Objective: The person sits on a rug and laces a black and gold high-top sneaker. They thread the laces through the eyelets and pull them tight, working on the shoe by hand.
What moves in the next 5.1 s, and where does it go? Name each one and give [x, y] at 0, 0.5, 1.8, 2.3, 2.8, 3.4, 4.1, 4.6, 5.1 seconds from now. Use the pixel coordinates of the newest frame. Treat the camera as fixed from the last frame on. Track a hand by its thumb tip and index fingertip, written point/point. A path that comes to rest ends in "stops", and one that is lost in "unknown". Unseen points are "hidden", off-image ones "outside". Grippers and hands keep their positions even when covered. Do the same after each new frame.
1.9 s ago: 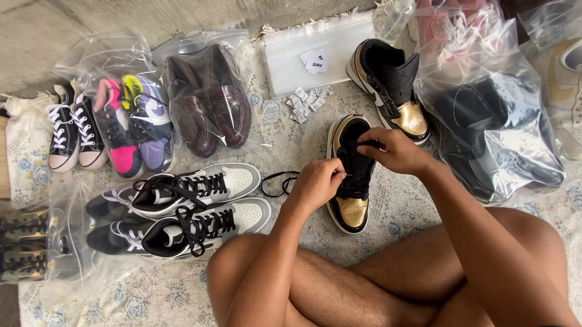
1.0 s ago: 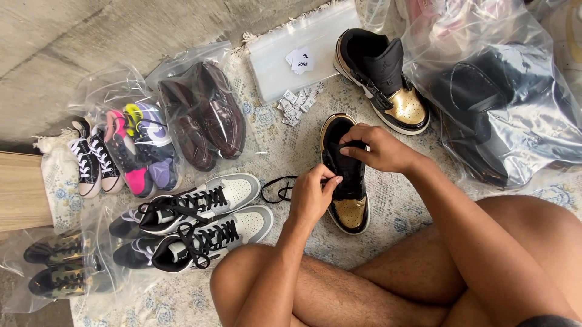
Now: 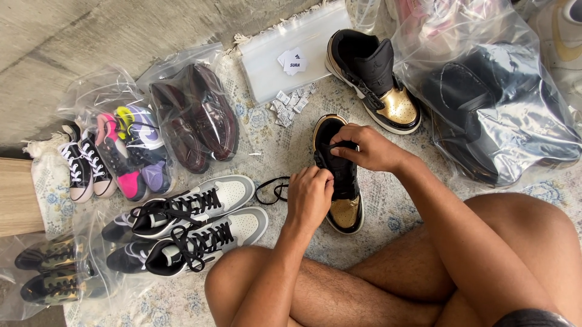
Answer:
black and gold sneaker: [341, 176] [344, 177] [350, 182] [340, 181] [336, 191] [338, 183] stops
black shoelace: [341, 187] [342, 188] [349, 187] [334, 193] [337, 197] [355, 175] [360, 168] [362, 169] [341, 191]
left hand: [330, 182]/[331, 180] [331, 179]/[335, 178] [346, 173]/[343, 173] [304, 163]/[305, 162] [319, 171]/[324, 151] [329, 161]/[330, 145] [330, 160]/[330, 146] [340, 162]/[340, 146] [332, 170]/[327, 161]
right hand: [333, 150]/[330, 146] [334, 151]/[332, 146] [332, 152]/[331, 146] [343, 181]/[324, 143] [352, 170]/[354, 175] [442, 112]/[443, 128] [549, 52]/[542, 80] [421, 135]/[442, 145] [348, 179]/[352, 174]

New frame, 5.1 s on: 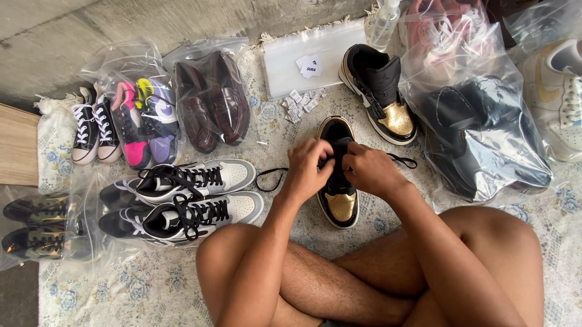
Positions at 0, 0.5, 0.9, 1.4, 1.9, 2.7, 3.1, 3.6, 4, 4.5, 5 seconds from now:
left hand: [333, 163]/[330, 154] [333, 177]/[332, 174] [329, 176]/[331, 176] [329, 177]/[328, 175] [333, 179]/[330, 178] [335, 176]/[330, 175] [334, 179]/[331, 177] [335, 180]/[335, 178] [338, 177]/[337, 178] [336, 177]/[334, 181] [339, 176]/[338, 177]
right hand: [345, 174]/[350, 170] [342, 181]/[353, 177] [339, 178]/[349, 180] [344, 177]/[349, 175] [342, 177]/[344, 175] [335, 170]/[338, 146] [345, 160]/[345, 147] [343, 171]/[346, 149] [344, 175]/[345, 147] stops

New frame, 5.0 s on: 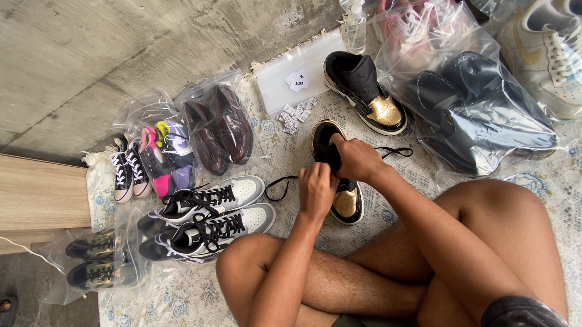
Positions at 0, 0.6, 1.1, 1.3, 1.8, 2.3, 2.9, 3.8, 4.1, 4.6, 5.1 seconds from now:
left hand: [335, 174]/[332, 175] [334, 175]/[330, 172] [327, 170]/[325, 171] [323, 170]/[323, 171] [325, 173]/[322, 174] [325, 171]/[323, 171] [333, 173]/[321, 173] [331, 175]/[324, 169] [326, 170]/[323, 169] [323, 173]/[324, 167] [322, 173]/[320, 170]
right hand: [339, 176]/[334, 147] [339, 174]/[332, 148] [336, 165]/[328, 159] [332, 164]/[338, 167] [331, 168]/[338, 172] [329, 171]/[338, 166] [327, 170]/[338, 173] [331, 175]/[334, 166] [326, 160]/[322, 140] [336, 180]/[338, 170] [338, 178]/[340, 170]

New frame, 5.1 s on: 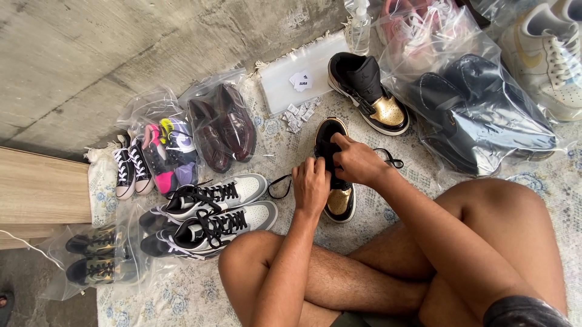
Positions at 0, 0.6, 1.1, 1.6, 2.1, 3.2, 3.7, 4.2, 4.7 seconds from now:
left hand: [325, 168]/[323, 165] [322, 175]/[319, 170] [328, 173]/[328, 167] [329, 176]/[326, 173] [333, 175]/[331, 174] [327, 172]/[325, 170] [329, 171]/[330, 169] [326, 171]/[328, 168] [315, 164]/[326, 134]
right hand: [340, 174]/[343, 167] [343, 173]/[345, 169] [343, 165]/[346, 162] [340, 176]/[346, 167] [342, 175]/[347, 170] [347, 176]/[353, 171] [350, 176]/[359, 170] [340, 176]/[347, 168] [346, 171]/[350, 167]

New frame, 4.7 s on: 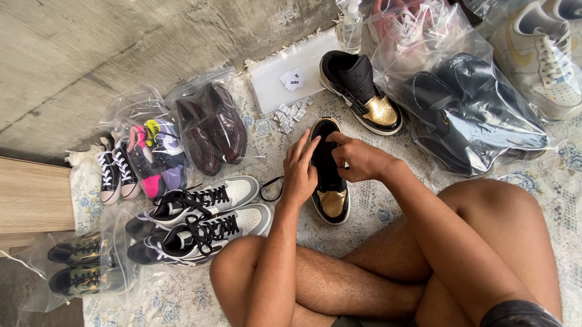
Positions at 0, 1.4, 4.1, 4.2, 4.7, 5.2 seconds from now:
black and gold sneaker: [328, 174] [320, 165] [325, 168] [323, 162] stops
black shoelace: [329, 182] [337, 163] hidden [342, 164] [328, 173] [331, 174]
left hand: [307, 168]/[319, 136] [325, 144]/[329, 139] [326, 157]/[342, 152] [330, 164]/[345, 164] [319, 186]/[328, 185] [308, 188]/[311, 187]
right hand: [339, 175]/[344, 170] [346, 157]/[344, 160] unknown

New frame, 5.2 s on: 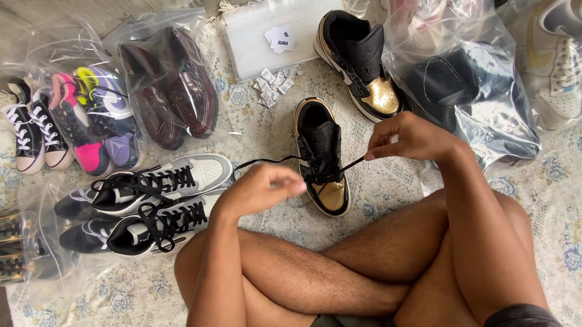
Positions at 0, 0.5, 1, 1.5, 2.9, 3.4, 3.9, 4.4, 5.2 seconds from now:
black shoelace: [329, 173] [338, 175] [352, 166] [339, 169] [337, 170] [336, 171] [332, 171] [320, 163] [319, 160]
left hand: [303, 191]/[304, 187] [345, 164]/[348, 170] [350, 167]/[348, 158] [332, 153]/[335, 150] [334, 157]/[336, 148] [331, 156]/[333, 150] [321, 155]/[323, 156] [239, 152]/[239, 152] [180, 150]/[182, 150]
right hand: [368, 158]/[367, 155] [348, 147]/[355, 139] [358, 146]/[352, 150] [355, 154]/[350, 153] [350, 151]/[347, 156] [338, 146]/[344, 147] [338, 144]/[345, 149] [338, 144]/[344, 147] [335, 144]/[345, 141]

